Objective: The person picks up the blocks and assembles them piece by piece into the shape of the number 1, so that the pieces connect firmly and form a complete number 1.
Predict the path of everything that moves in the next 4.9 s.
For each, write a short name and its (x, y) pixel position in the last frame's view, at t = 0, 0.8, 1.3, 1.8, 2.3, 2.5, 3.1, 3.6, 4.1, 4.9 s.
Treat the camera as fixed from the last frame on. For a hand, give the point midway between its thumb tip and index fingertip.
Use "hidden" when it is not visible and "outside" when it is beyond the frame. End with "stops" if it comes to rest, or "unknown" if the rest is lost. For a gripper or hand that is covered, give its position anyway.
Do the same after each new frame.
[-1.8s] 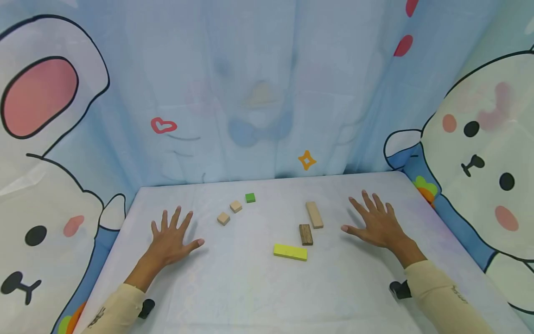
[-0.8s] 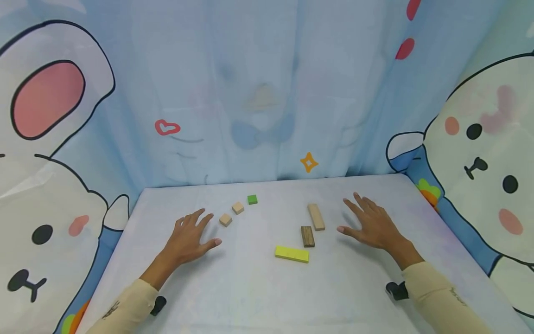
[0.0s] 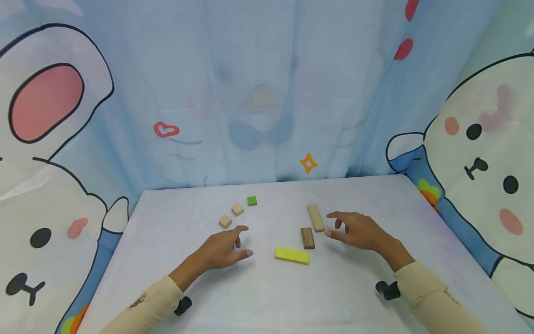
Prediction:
yellow long block: (292, 255) (292, 255) (292, 255) (292, 256) (292, 255) (292, 257) (284, 257) (278, 255) (273, 253) (271, 254)
left hand: (266, 238) (288, 250) (296, 253) (296, 254) (294, 254) (294, 255) (287, 254) (280, 253) (276, 252) (274, 253)
right hand: (339, 224) (325, 233) (323, 235) stops

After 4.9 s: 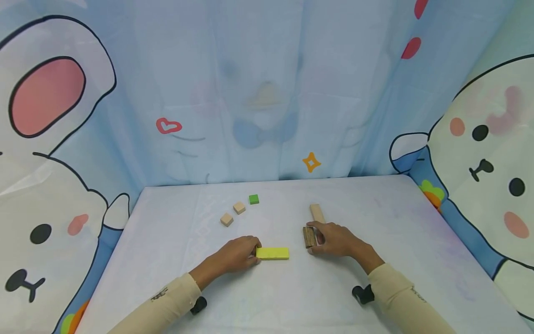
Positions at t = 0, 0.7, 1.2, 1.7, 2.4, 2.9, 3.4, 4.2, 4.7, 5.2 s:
dark brown wooden block: (310, 237) (310, 237) (309, 237) (308, 238) (309, 238) (306, 237) (303, 235) (291, 233) (285, 232) (280, 233)
right hand: (321, 235) (321, 236) (322, 237) (323, 236) (324, 236) (322, 235) (319, 234) (307, 232) (301, 231) (296, 233)

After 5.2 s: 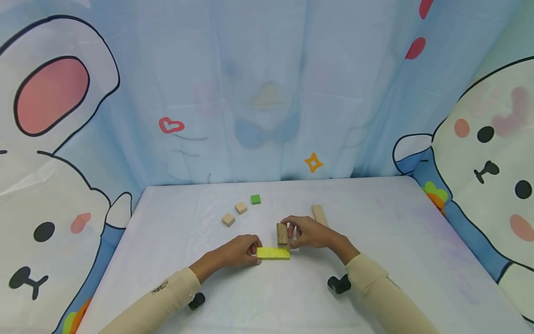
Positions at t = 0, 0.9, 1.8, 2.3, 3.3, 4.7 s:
dark brown wooden block: (282, 234) (275, 235) (272, 236) stops
right hand: (298, 234) (292, 234) (289, 235) stops

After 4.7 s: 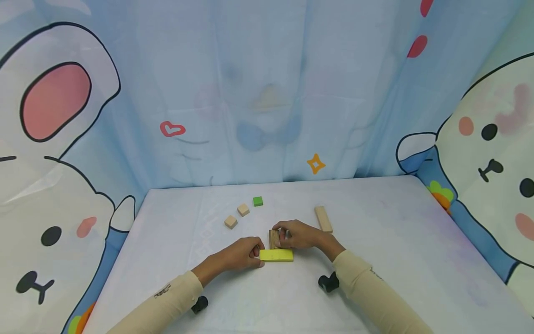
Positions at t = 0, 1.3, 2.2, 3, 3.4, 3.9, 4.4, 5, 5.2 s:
right hand: (289, 235) (290, 235) (299, 233) (313, 224) (322, 221) (332, 218) (340, 218) stops

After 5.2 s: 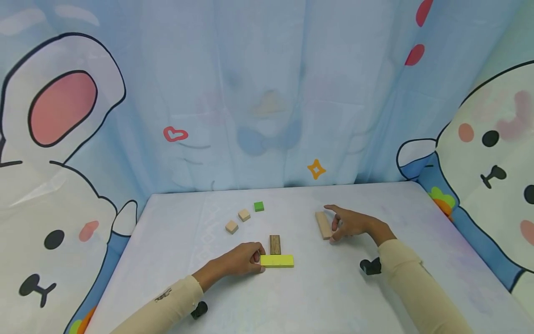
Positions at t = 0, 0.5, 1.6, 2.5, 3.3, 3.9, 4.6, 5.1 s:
light wooden long block: (324, 225) (324, 225) (324, 224) (323, 223) (321, 223) (316, 224) (313, 223) (309, 223)
right hand: (339, 221) (336, 222) (337, 224) (337, 223) (336, 222) (332, 222) (328, 221) (325, 221)

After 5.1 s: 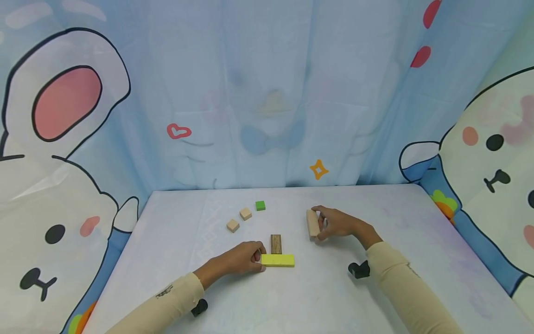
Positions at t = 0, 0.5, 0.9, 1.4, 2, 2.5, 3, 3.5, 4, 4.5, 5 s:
light wooden long block: (313, 224) (311, 222) (308, 222) (301, 223) (295, 221) (289, 221) (287, 222) (284, 221) (282, 220) (278, 219) (276, 219)
right hand: (327, 222) (324, 222) (322, 222) (315, 221) (310, 221) (304, 220) (301, 220) (299, 220) (296, 219) (293, 218) (290, 218)

